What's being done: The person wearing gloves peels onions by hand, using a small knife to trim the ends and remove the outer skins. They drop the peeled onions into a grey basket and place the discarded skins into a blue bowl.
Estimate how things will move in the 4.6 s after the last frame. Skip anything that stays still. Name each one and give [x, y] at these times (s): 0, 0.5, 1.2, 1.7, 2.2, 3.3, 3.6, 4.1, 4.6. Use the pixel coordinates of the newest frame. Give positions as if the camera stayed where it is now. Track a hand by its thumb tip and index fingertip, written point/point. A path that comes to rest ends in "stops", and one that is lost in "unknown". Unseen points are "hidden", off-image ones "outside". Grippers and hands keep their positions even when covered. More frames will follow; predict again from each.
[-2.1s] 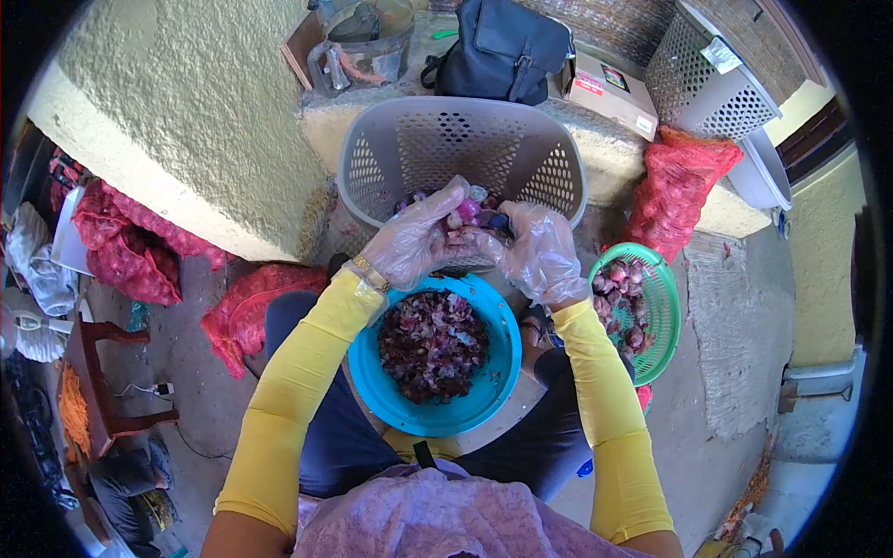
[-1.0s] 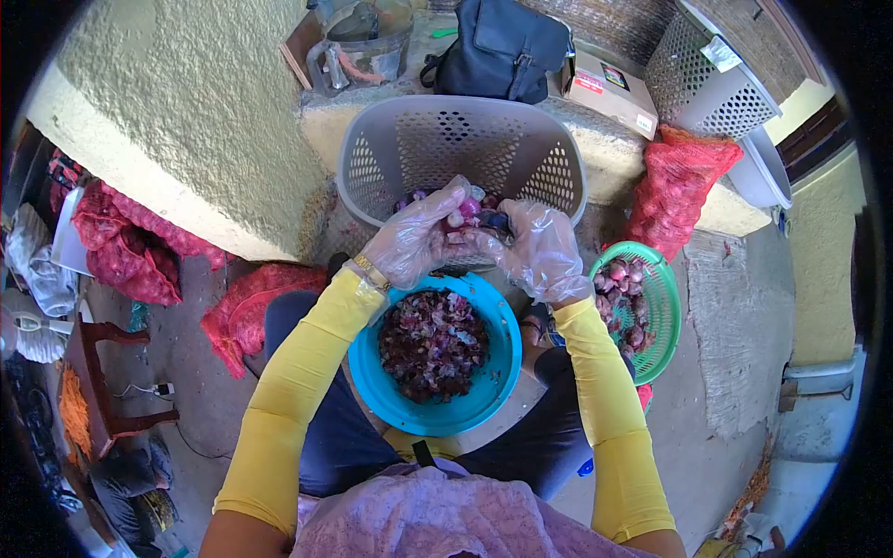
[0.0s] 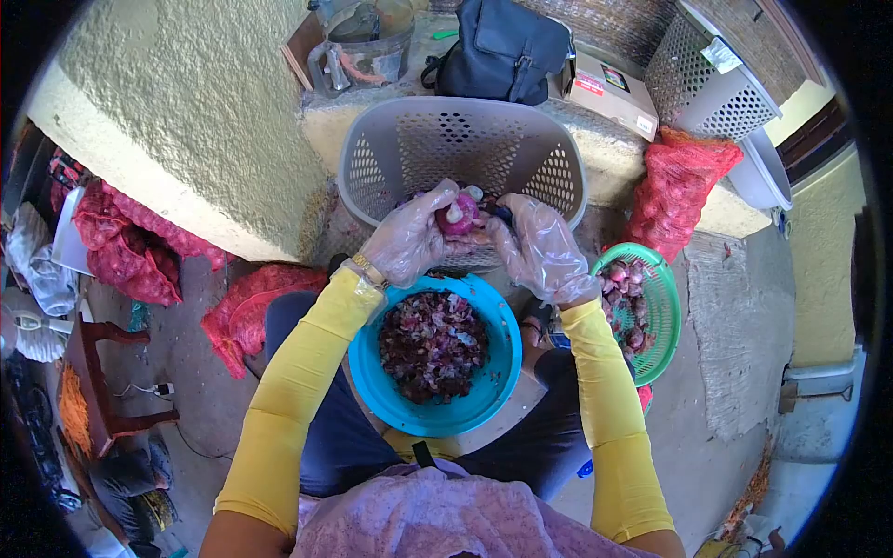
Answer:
peeled red onion: [456, 215] [449, 222] [465, 233] [465, 240] [460, 243] stops
small dark-handled knife: [495, 211] [494, 231] [497, 231] [491, 239] [486, 240] [484, 242] [482, 244] [485, 244] [483, 256]
left hand: [448, 182]/[462, 201] [446, 175]/[476, 209] [458, 194]/[485, 213] [471, 199]/[486, 223] [476, 204]/[484, 228] [476, 211]/[482, 238] [475, 210]/[483, 235] [483, 211]/[479, 248] [470, 201]/[480, 239]
right hand: [493, 228]/[499, 205] [484, 249]/[496, 224] [470, 262]/[485, 217] [467, 270]/[479, 224] [465, 261]/[481, 239] [466, 262]/[487, 241] [467, 264]/[484, 240] [467, 267]/[489, 245] [464, 270]/[485, 252]

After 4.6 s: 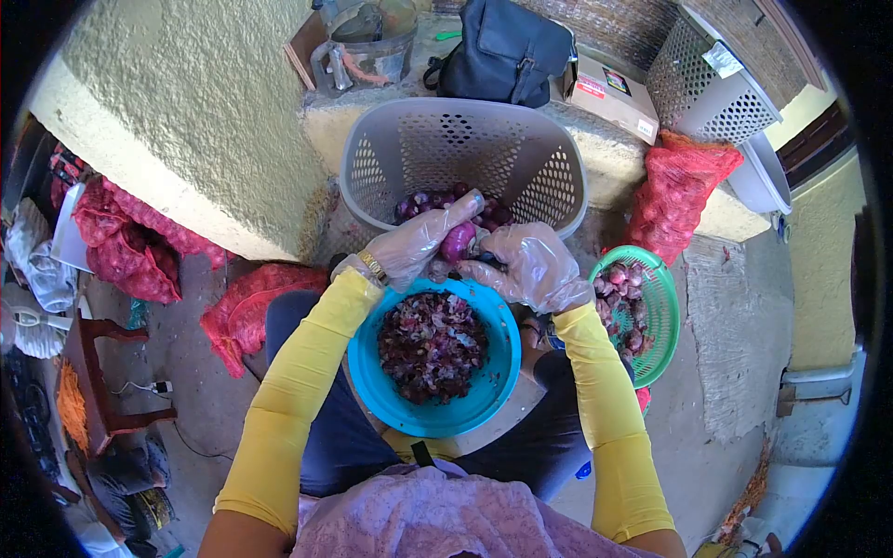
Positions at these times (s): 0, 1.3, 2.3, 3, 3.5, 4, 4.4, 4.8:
peeled red onion: [458, 241] [451, 203] [444, 202] [433, 184] hidden hidden hidden hidden
small dark-handled knife: [484, 257] [498, 212] [488, 263] [490, 278] [488, 283] [517, 265] [628, 268] [629, 296]
left hand: [473, 202]/[482, 240] [448, 156]/[482, 188] [438, 165]/[459, 183] [451, 178]/[452, 181] [426, 163]/[444, 180] [433, 169]/[457, 179] [445, 170]/[467, 183] [446, 173]/[469, 184]
right hand: [465, 271]/[487, 253] [472, 218]/[478, 202] [472, 284]/[467, 266] [485, 307]/[483, 292] [497, 311]/[499, 295] [519, 289]/[517, 263] [611, 275]/[617, 272] [615, 299]/[620, 304]

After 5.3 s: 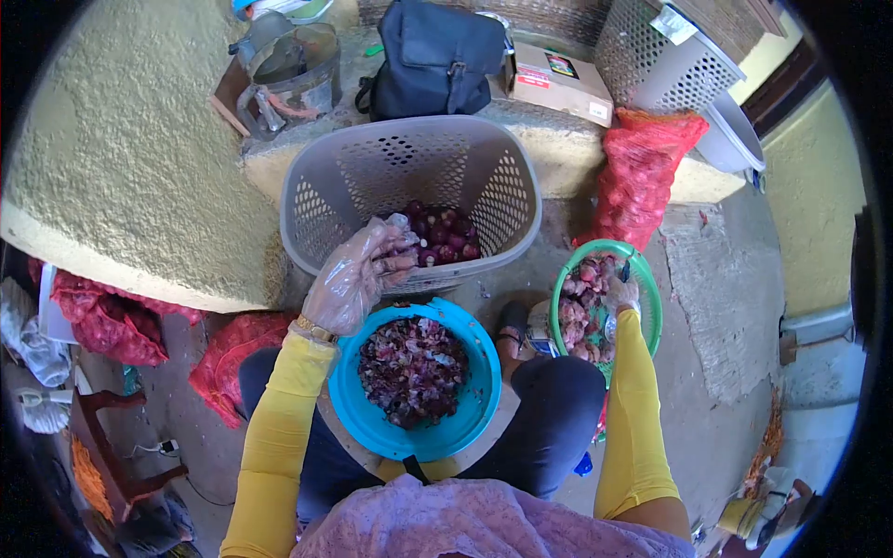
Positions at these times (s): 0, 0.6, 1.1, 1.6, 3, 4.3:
small dark-handled knife: [625, 271] [622, 268] [611, 261] [434, 251] [451, 284] [441, 287]
red onion with papery skin: hidden hidden [590, 263] [392, 258] [369, 240] [394, 270]
left hand: [370, 224]/[399, 225] [384, 234]/[407, 230] [415, 254]/[426, 244] [417, 287]/[401, 226] [369, 253]/[373, 216] [400, 285]/[400, 249]
right hand: [605, 276]/[612, 276] [601, 268]/[610, 267] [586, 261]/[587, 249] [381, 273]/[396, 249] [408, 320]/[407, 299] [436, 311]/[446, 269]

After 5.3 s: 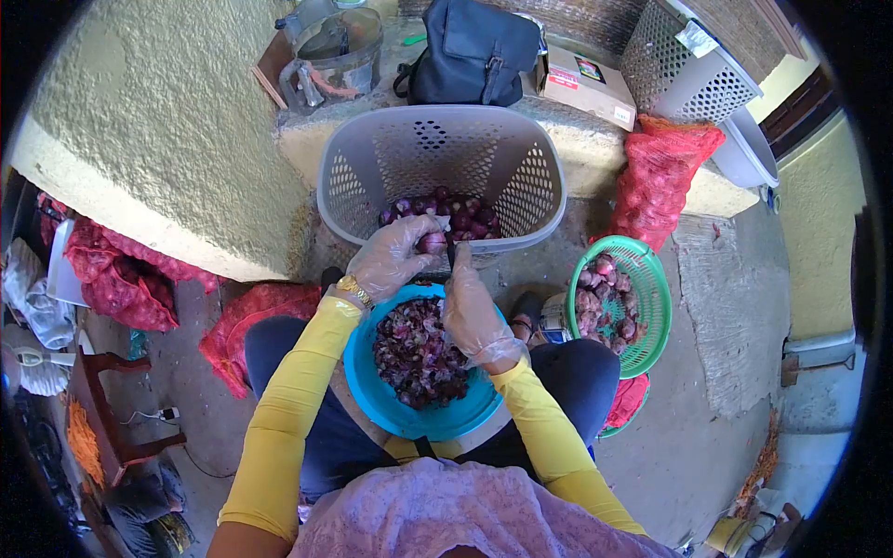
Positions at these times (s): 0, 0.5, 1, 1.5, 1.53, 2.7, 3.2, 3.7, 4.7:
small dark-handled knife: [451, 251] [448, 245] [446, 264] [475, 212] [473, 203] [451, 219] [454, 227] stops
red onion with papery skin: [433, 241] [431, 242] [425, 243] [389, 203] [389, 199] [420, 227] [426, 235] [426, 224] [425, 233]
left hand: [431, 261]/[441, 226] [431, 261]/[443, 226] [429, 263]/[437, 229] [380, 197]/[404, 182] [375, 191]/[402, 179] [402, 191]/[447, 191] [421, 203]/[451, 211] [400, 201]/[432, 190] [416, 199]/[446, 200]
right hand: [455, 288]/[461, 245] [456, 289]/[450, 265] [446, 307]/[449, 272] [475, 233]/[468, 206] [471, 227]/[463, 202] [424, 253]/[446, 216] [422, 268]/[444, 217] [421, 247]/[449, 225] [435, 251]/[450, 224]

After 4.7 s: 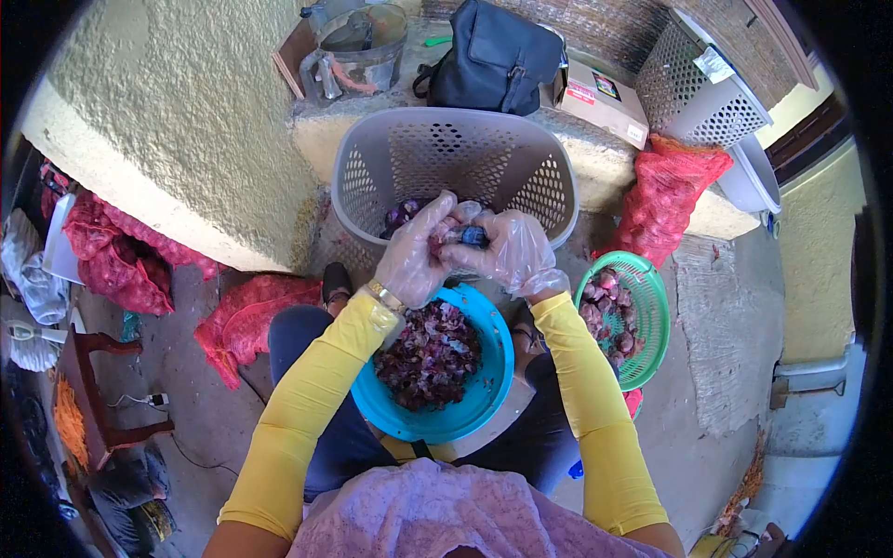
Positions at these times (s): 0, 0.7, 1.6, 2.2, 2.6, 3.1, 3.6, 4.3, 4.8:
small dark-handled knife: [472, 236] [464, 235] [448, 242] [449, 237] [459, 236] [453, 235] [455, 284] [482, 227] [478, 223]
red onion with papery skin: [444, 236] [439, 231] [421, 225] [422, 224] [433, 224] [427, 217] [412, 208] [443, 221] [446, 225]
left hand: [438, 201]/[466, 204] [432, 197]/[456, 210] [410, 191]/[438, 190] [390, 187]/[438, 192] [415, 190]/[463, 195] [398, 185]/[448, 183] [392, 175]/[423, 181] [428, 189]/[461, 197] [428, 190]/[467, 195]
right hand: [452, 255]/[468, 228] [433, 251]/[455, 233] [422, 250]/[441, 247] [423, 246]/[438, 251] [432, 245]/[454, 239] [428, 234]/[444, 250] [447, 330]/[456, 285] [455, 247]/[474, 223] [451, 238]/[470, 215]

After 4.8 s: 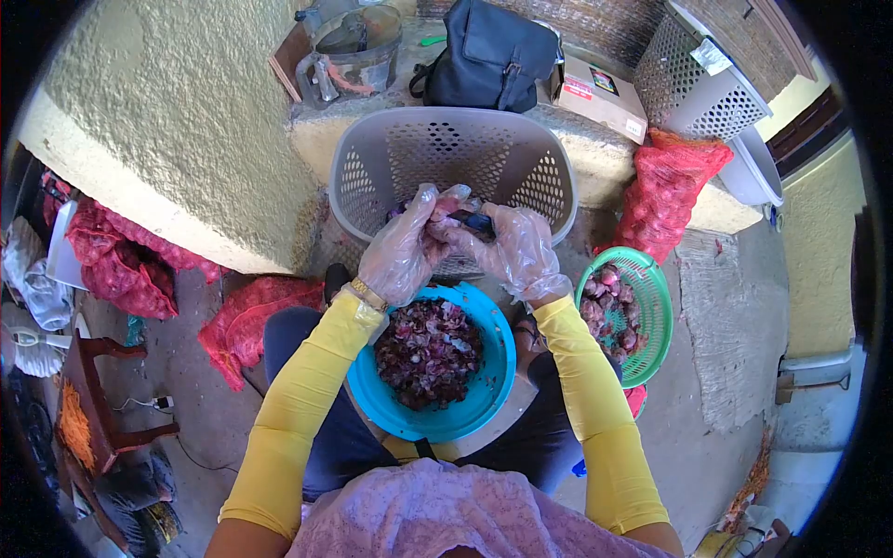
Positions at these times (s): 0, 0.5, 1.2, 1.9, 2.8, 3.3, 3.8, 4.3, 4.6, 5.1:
small dark-handled knife: [473, 220] [473, 222] [475, 229] [476, 223] [479, 228] [471, 241] [481, 250] [487, 223] [482, 231] [472, 247]
red onion with papery skin: [441, 223] [441, 225] [441, 226] [442, 224] [443, 226] [433, 222] [428, 212] [436, 238] [439, 244] [436, 248]
left hand: [422, 189]/[462, 193] [426, 188]/[465, 197] [427, 191]/[464, 198] [429, 189]/[465, 199] [431, 191]/[464, 199] [420, 184]/[454, 191] [411, 183]/[446, 187] [433, 190]/[465, 227] [436, 196]/[456, 238] [441, 203]/[453, 236]
right hand: [446, 236]/[466, 213] [448, 238]/[461, 215] [451, 244]/[462, 222] [456, 237]/[474, 213] [456, 239]/[465, 222] [450, 258]/[475, 240] [460, 281]/[480, 248] [460, 249]/[482, 235] [456, 259]/[481, 238] [450, 271]/[472, 250]

